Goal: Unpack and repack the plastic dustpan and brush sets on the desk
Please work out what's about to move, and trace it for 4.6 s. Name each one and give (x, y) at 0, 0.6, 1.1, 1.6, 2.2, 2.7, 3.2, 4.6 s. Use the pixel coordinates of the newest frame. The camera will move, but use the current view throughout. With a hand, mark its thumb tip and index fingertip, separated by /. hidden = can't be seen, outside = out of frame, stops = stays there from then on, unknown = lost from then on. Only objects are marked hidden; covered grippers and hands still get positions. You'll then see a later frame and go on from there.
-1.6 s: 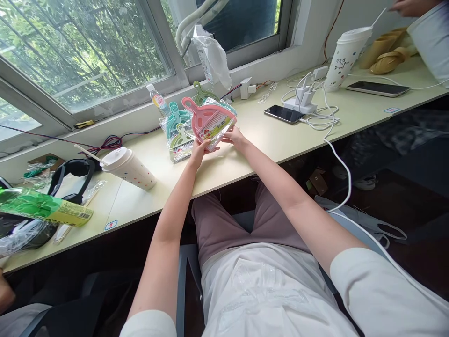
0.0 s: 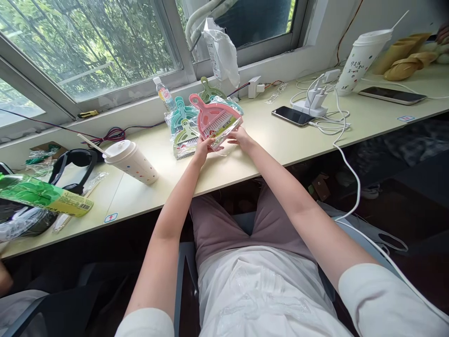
pink dustpan and brush set: (217, 120) (215, 122) (201, 123) (202, 132) (209, 130) (212, 124) (213, 126) (235, 113)
left hand: (216, 140)/(211, 132) (214, 139)/(209, 134) (194, 137)/(191, 134) (191, 141)/(189, 138) (201, 142)/(203, 137) (208, 143)/(205, 131) (198, 131)/(203, 128) unknown
right hand: (223, 134)/(227, 128) (227, 125)/(228, 127) (230, 130)/(224, 119) (225, 131)/(223, 132) (229, 123)/(231, 124) (234, 126)/(233, 125) (233, 127)/(231, 124) (247, 120)/(256, 108)

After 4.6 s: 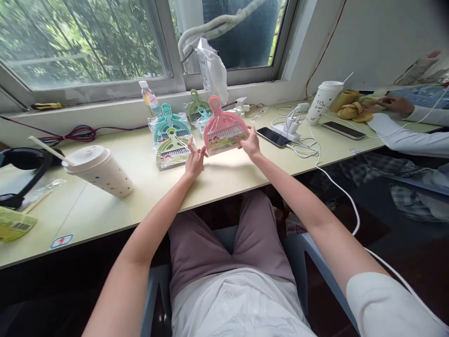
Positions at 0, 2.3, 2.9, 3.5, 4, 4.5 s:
pink dustpan and brush set: (224, 129) (254, 119) stops
teal dustpan: (203, 122) (203, 122) (215, 129) (212, 130) (211, 128) (220, 119)
teal hand brush: hidden (220, 70) (215, 126) (211, 128) (210, 125) (218, 116)
colorful paper label card: hidden (223, 79) (217, 134) (215, 135) (216, 133) (223, 127)
clear plastic bag: hidden (220, 72) (215, 128) (212, 129) (211, 127) (220, 118)
right hand: (235, 138)/(244, 127) (237, 74)/(223, 73) (213, 140)/(210, 137) (214, 137)/(212, 141) (227, 131)/(223, 134) (230, 130)/(231, 128)

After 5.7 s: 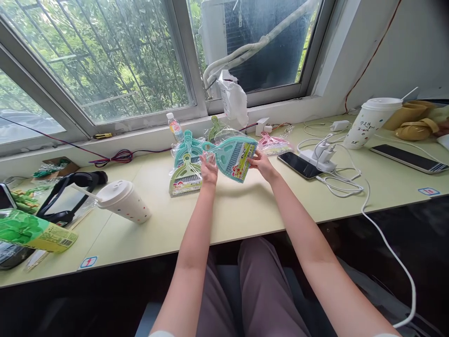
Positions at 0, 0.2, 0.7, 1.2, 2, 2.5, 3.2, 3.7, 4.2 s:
teal dustpan: (234, 157) (235, 162) (240, 161) (250, 152) (249, 152) (246, 151) (239, 161) (237, 163) hidden
teal hand brush: (232, 155) (233, 160) (238, 159) (246, 150) (245, 149) (243, 149) (237, 158) (235, 160) hidden
colorful paper label card: (243, 161) (245, 165) (248, 161) (257, 153) (256, 153) (254, 153) (275, 152) (296, 155) (296, 168)
clear plastic bag: (230, 155) (226, 156) (222, 151) (218, 147) (191, 159) (183, 174) stops
left hand: (201, 157)/(206, 151) (208, 153)/(204, 151) (209, 154)/(211, 157) (216, 160)/(215, 159) (211, 162)/(203, 153) (215, 158)/(216, 150) (227, 161)/(228, 160) (224, 161)/(226, 159) unknown
right hand: (245, 159)/(245, 151) (246, 162)/(245, 153) (252, 158)/(251, 152) (260, 148)/(263, 146) (258, 150)/(261, 147) (256, 151)/(260, 149) (281, 150)/(275, 150) (278, 151)/(284, 143) (270, 148)/(277, 136)

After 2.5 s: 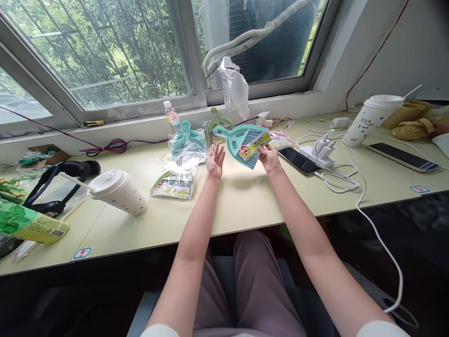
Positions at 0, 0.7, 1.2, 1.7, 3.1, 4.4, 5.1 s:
teal dustpan: (246, 145) (238, 155) (236, 157) hidden (251, 166) (230, 165) (232, 167)
teal hand brush: (243, 142) (236, 152) (234, 154) hidden (245, 163) (265, 172) (253, 164)
colorful paper label card: (255, 146) (275, 147) (297, 150) (296, 163) stops
left hand: (214, 150)/(215, 143) (226, 154)/(227, 153) (223, 154)/(225, 152) unknown
right hand: (256, 145)/(260, 143) (281, 145)/(275, 145) (277, 146)/(285, 138) (270, 142)/(278, 130) (244, 155)/(247, 155) (252, 158)/(258, 159) (251, 155)/(255, 154)

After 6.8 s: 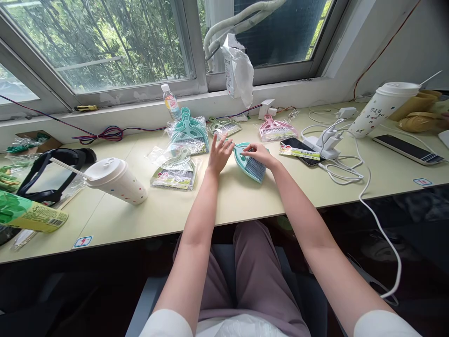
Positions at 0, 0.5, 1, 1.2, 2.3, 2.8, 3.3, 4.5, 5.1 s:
teal dustpan: (250, 163) (251, 163) (250, 163) (250, 163) (230, 144) (230, 145) (232, 143) (233, 135) (235, 139)
teal hand brush: (253, 164) (253, 164) (252, 164) (253, 164) (228, 141) (228, 142) (229, 140) (231, 133) (233, 136)
colorful paper label card: (300, 153) (300, 153) (300, 153) (300, 153) (305, 152) (284, 145) (274, 133) (242, 139) (244, 142)
left hand: (230, 150)/(237, 147) (231, 149)/(237, 148) (231, 150)/(236, 150) (230, 150)/(235, 152) (227, 146)/(224, 142) (225, 145)/(224, 143) (227, 146)/(225, 143) (233, 149)/(229, 139) (237, 150)/(233, 140)
right hand: (241, 154)/(244, 154) (240, 154)/(244, 153) (239, 155)/(243, 154) (239, 156)/(243, 155) (274, 147)/(285, 139) (261, 149)/(262, 145) (268, 134)/(262, 131) (245, 141)/(246, 137) (245, 144)/(248, 142)

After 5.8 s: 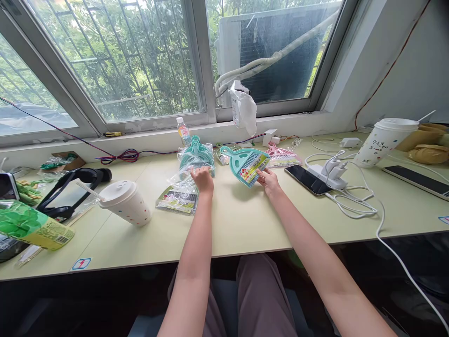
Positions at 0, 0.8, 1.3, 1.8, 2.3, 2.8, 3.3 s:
teal dustpan: (248, 165) (247, 168) (244, 172) (242, 173) (241, 170) (248, 166) (242, 168)
teal hand brush: (245, 162) (244, 166) (242, 169) (240, 170) (239, 167) (246, 164) (240, 165)
clear plastic bag: (184, 179) (195, 160) (198, 159) (198, 160) (207, 154) (201, 153) (219, 150)
left hand: (208, 172)/(214, 167) (214, 172)/(217, 165) (212, 171)/(214, 167) (206, 169)/(208, 165) (216, 165)/(220, 162) (209, 163)/(212, 159) (221, 164)/(225, 162)

